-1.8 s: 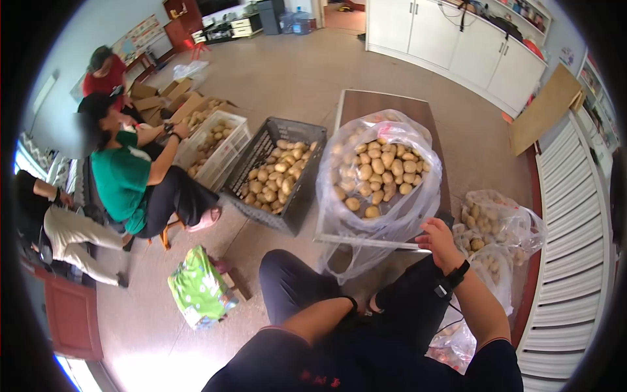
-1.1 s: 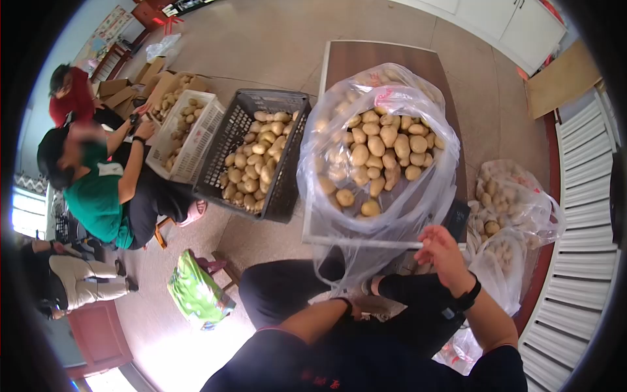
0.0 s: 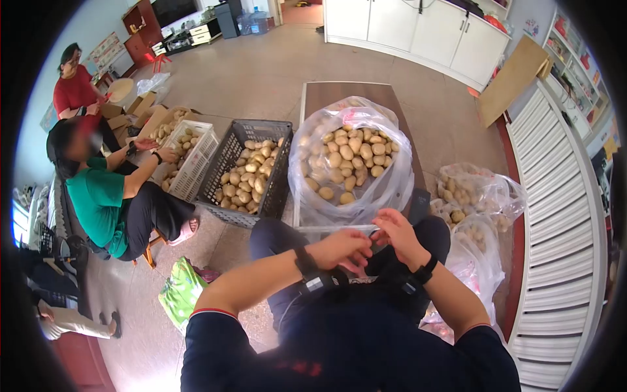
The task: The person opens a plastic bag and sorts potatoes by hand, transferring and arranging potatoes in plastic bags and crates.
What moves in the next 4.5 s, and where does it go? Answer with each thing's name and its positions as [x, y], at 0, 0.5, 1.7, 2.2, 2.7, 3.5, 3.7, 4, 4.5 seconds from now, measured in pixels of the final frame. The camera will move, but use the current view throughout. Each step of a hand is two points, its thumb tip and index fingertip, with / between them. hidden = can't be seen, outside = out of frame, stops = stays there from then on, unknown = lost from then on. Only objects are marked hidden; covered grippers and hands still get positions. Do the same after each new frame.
left hand: [369, 248]/[371, 249] [298, 183]/[296, 188] [296, 192]/[295, 197] [291, 178]/[283, 184] [312, 181]/[300, 180] [334, 190]/[325, 187] [336, 193]/[327, 189] [326, 189]/[319, 189] [304, 192]/[303, 192]
right hand: [378, 221]/[378, 215] [386, 194]/[394, 195] [431, 189]/[426, 201] [417, 173]/[428, 181] [367, 185]/[366, 191] [399, 190]/[399, 193] [399, 196]/[398, 200] [400, 204]/[400, 205] [393, 183]/[398, 170]

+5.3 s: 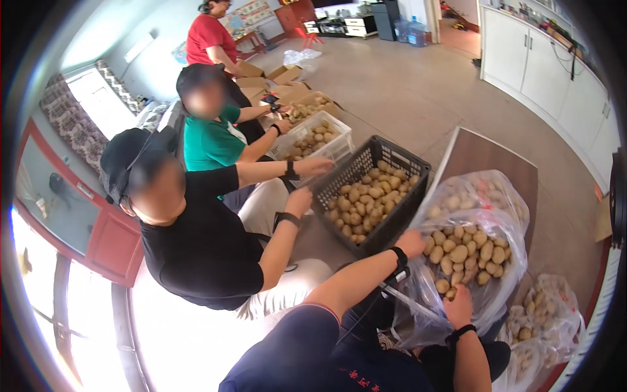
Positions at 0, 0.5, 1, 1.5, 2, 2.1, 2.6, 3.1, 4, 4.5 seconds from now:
yellowish oval potato: [451, 292] [454, 274] [392, 222] hidden hidden hidden hidden hidden hidden hidden
left hand: [422, 241]/[419, 238] [447, 255]/[446, 264] [391, 209]/[395, 214] [372, 234]/[378, 237] [337, 311]/[346, 318] [339, 313]/[345, 320] [344, 330]/[345, 335] [330, 364]/[334, 366] [309, 376]/[317, 375] [471, 329]/[473, 330]
right hand: [448, 298]/[457, 286] [465, 268]/[459, 268] [446, 307]/[443, 309] [522, 340]/[520, 338] [452, 373]/[453, 374] [451, 374]/[452, 375] [465, 378]/[465, 379] [456, 390]/[458, 387] outside [504, 334]/[504, 326]

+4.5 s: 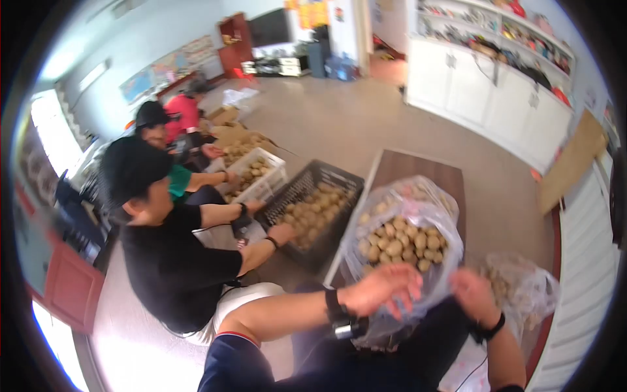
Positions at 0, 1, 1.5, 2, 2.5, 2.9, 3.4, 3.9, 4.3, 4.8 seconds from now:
large tan potato: hidden [394, 247] [394, 247] [394, 247] [394, 247] [394, 247] [394, 247] [391, 249] [390, 255] [357, 241]
left hand: [411, 277]/[415, 282] [363, 233]/[365, 236] [424, 210]/[433, 221] unknown
right hand: [454, 290]/[451, 285] [452, 292]/[453, 280] [473, 324]/[463, 304] [447, 364]/[437, 339] [434, 283]/[430, 272] [421, 255]/[422, 249] [398, 257]/[398, 239] [392, 254]/[392, 241] [396, 242]/[390, 248] [385, 261]/[387, 255]

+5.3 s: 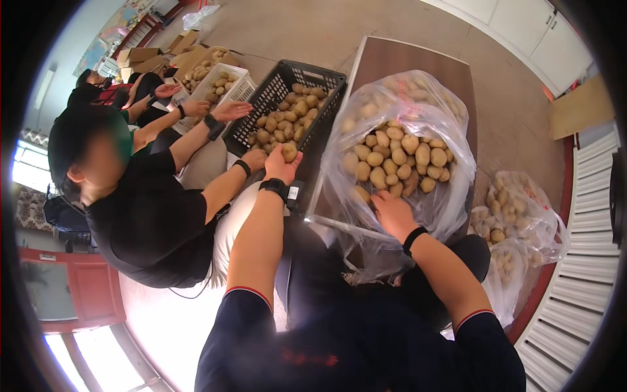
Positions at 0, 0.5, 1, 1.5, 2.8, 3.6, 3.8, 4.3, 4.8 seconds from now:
small round potato: hidden hidden [382, 189] [360, 179] hidden hidden hidden hidden hidden
tan oval potato: hidden hidden hidden [377, 177] [374, 177] [307, 149] [292, 147] [278, 143] hidden
left hand: [279, 143]/[284, 144] [284, 149]/[282, 151] [347, 156]/[347, 156] [362, 167]/[367, 172] [335, 149]/[338, 153] [306, 144]/[308, 141] [288, 144]/[286, 141] [279, 145]/[277, 139] [299, 147]/[296, 143]
right hand: [380, 210]/[375, 199] [387, 213]/[381, 199] [381, 192]/[381, 193] [377, 195]/[382, 199] [371, 188]/[376, 182] [398, 188]/[403, 172] [392, 193]/[391, 174] [379, 193]/[374, 182] [376, 194]/[373, 185]

